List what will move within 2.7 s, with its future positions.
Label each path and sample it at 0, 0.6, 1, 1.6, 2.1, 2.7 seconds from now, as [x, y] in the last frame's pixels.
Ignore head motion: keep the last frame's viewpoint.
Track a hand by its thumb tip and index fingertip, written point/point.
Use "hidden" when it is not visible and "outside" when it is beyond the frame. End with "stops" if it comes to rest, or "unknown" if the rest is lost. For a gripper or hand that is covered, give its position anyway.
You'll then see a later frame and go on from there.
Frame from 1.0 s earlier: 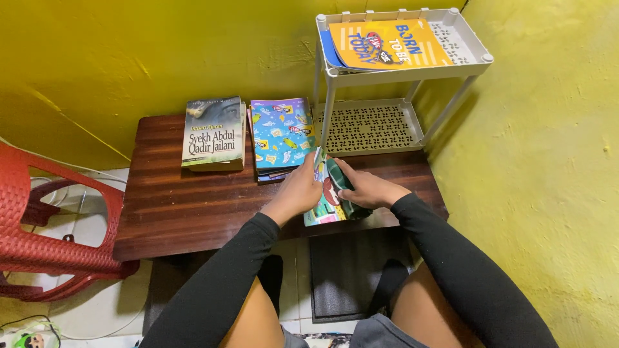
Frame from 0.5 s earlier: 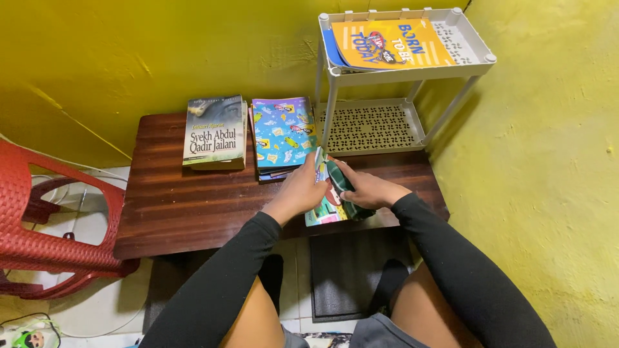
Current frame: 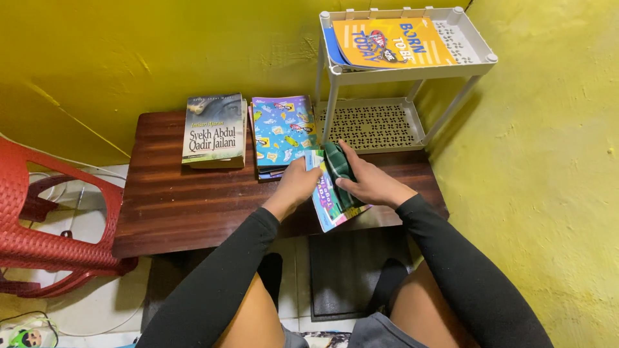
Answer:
colorful thin notebook: [327, 196] [339, 216] [340, 217] [339, 218] [328, 203] [323, 200]
dark green checked cloth: [339, 175] [335, 181] [345, 186] [345, 176] [341, 174] [350, 166]
left hand: [324, 174]/[322, 168] [328, 178]/[320, 183] [329, 199]/[333, 188] [331, 206]/[331, 190] [343, 191]/[335, 172] [323, 193]/[327, 179]
right hand: [338, 180]/[339, 140] [332, 190]/[331, 149] [343, 194]/[342, 158] [349, 187]/[346, 149] [329, 183]/[339, 161] [342, 165]/[345, 152]

